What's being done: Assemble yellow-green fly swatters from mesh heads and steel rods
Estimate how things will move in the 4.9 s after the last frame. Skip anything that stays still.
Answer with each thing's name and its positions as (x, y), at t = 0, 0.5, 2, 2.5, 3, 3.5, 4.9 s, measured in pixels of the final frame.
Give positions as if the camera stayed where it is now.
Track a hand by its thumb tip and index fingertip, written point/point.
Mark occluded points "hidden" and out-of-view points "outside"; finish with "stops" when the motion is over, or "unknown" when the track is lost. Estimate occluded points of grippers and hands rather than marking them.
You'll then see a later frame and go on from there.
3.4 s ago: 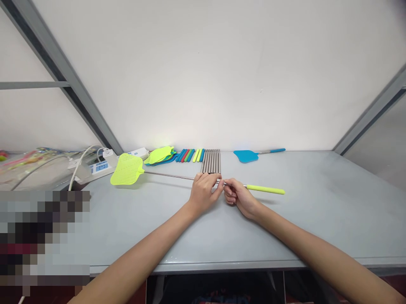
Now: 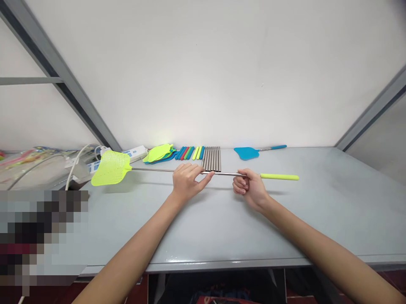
yellow-green telescopic fly swatter: (174, 171) (176, 171) (174, 170) (177, 172) (177, 171) (174, 171) (170, 180)
left hand: (211, 174)/(203, 175) (216, 177)/(211, 176) (221, 184)/(223, 177) (227, 193)/(233, 182) (226, 196)/(226, 201) (215, 173)/(219, 186) (221, 178)/(220, 197)
right hand: (239, 171)/(248, 184) (235, 175)/(241, 190) (231, 174)/(236, 190) (230, 175)/(231, 190) (231, 174)/(233, 189) (229, 175)/(232, 190) (227, 177)/(229, 198)

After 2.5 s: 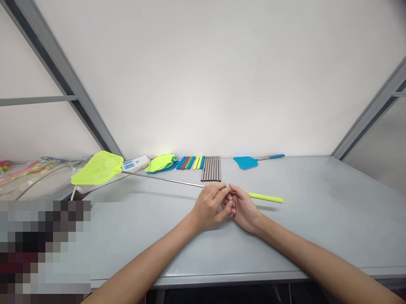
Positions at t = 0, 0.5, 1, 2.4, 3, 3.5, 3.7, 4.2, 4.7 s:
yellow-green telescopic fly swatter: (180, 182) (179, 181) (177, 181) (172, 190) (172, 191) (171, 191) (171, 191) (172, 190) (161, 191)
left hand: (228, 203)/(233, 191) (227, 205)/(227, 211) (216, 183)/(220, 196) (221, 188)/(221, 206) (222, 187)/(223, 206) (213, 183)/(222, 205) (219, 188)/(224, 206) (220, 192)/(221, 212) (220, 190)/(222, 208)
right hand: (230, 185)/(232, 200) (232, 184)/(234, 199) (230, 185)/(232, 199) (227, 187)/(230, 208) (227, 188)/(230, 208) (226, 189)/(230, 208) (226, 189)/(230, 208) (224, 191)/(230, 212) (224, 190)/(229, 207)

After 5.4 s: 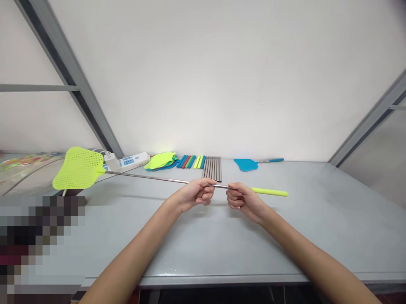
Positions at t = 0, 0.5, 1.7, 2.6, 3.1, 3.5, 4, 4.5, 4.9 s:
yellow-green telescopic fly swatter: (168, 180) (167, 177) (161, 176) (166, 176) (165, 177) (166, 175) (163, 173) (160, 171) (156, 170)
left hand: (216, 184)/(207, 189) (209, 180)/(198, 185) (201, 173)/(191, 190) (202, 175)/(193, 191) (203, 175)/(194, 190) (201, 173)/(187, 185) (200, 170)/(185, 180) (196, 170)/(184, 176) (187, 168)/(171, 176)
right hand: (231, 185)/(242, 195) (234, 182)/(247, 192) (241, 177)/(250, 194) (236, 181)/(239, 194) (235, 182)/(239, 194) (236, 181)/(244, 195) (239, 176)/(249, 186) (244, 176)/(253, 184) (249, 175)/(259, 182)

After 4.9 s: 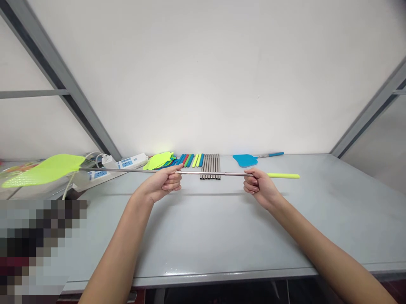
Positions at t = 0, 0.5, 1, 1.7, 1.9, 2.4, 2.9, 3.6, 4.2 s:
yellow-green telescopic fly swatter: (152, 171) (160, 169) (165, 173) (159, 175) (151, 180) (153, 183) (151, 185) (144, 179) (144, 176)
left hand: (184, 168)/(168, 177) (189, 166)/(174, 179) (212, 176)/(203, 191) (218, 182)/(211, 198) (219, 184)/(212, 200) (218, 190)/(219, 208) (223, 188)/(224, 209) (216, 183)/(211, 190) (211, 181)/(205, 187)
right hand: (248, 172)/(257, 178) (244, 174)/(255, 187) (232, 183)/(236, 200) (230, 185)/(232, 202) (231, 185)/(233, 203) (228, 188)/(229, 209) (228, 188)/(231, 207) (227, 183)/(238, 194) (230, 182)/(241, 193)

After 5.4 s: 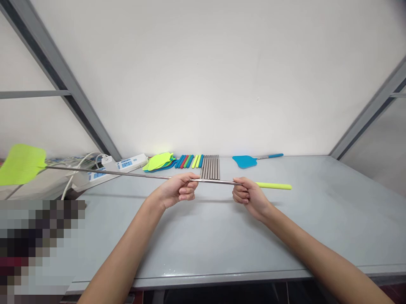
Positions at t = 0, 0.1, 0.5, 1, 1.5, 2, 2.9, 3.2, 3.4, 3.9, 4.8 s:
yellow-green telescopic fly swatter: (141, 176) (140, 176) (141, 178) (155, 169) (195, 186) (206, 181) (224, 190) (231, 190) (235, 191) (252, 198) (259, 196)
left hand: (199, 177)/(188, 185) (200, 176)/(188, 185) (204, 177)/(194, 187) (185, 170)/(182, 179) (217, 186)/(217, 204) (193, 173)/(197, 181) (206, 178)/(214, 193) (210, 182)/(214, 191) (216, 188)/(222, 206) (219, 193)/(219, 224) (199, 176)/(204, 193)
right hand: (235, 180)/(248, 190) (235, 179)/(249, 190) (240, 177)/(253, 189) (255, 170)/(262, 185) (225, 188)/(232, 203) (237, 182)/(243, 196) (229, 184)/(230, 198) (231, 183)/(232, 197) (230, 184)/(230, 202) (229, 194)/(237, 219) (228, 189)/(236, 209)

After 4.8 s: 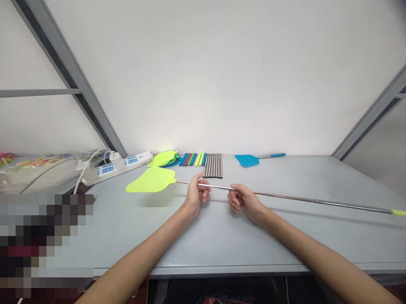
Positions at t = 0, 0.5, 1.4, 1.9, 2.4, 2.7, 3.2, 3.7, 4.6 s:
yellow-green telescopic fly swatter: (261, 193) (272, 189) (263, 198) (264, 196) (270, 199) (272, 197) (274, 198) (274, 198) (270, 196)
left hand: (202, 173)/(208, 189) (207, 176)/(221, 184) (219, 188)/(223, 218) (223, 189)/(226, 219) (223, 187)/(227, 210) (222, 187)/(228, 207) stops
right hand: (231, 186)/(238, 205) (238, 183)/(242, 204) (230, 190)/(228, 218) (229, 190)/(229, 217) (226, 189)/(226, 212) (226, 188)/(227, 210) stops

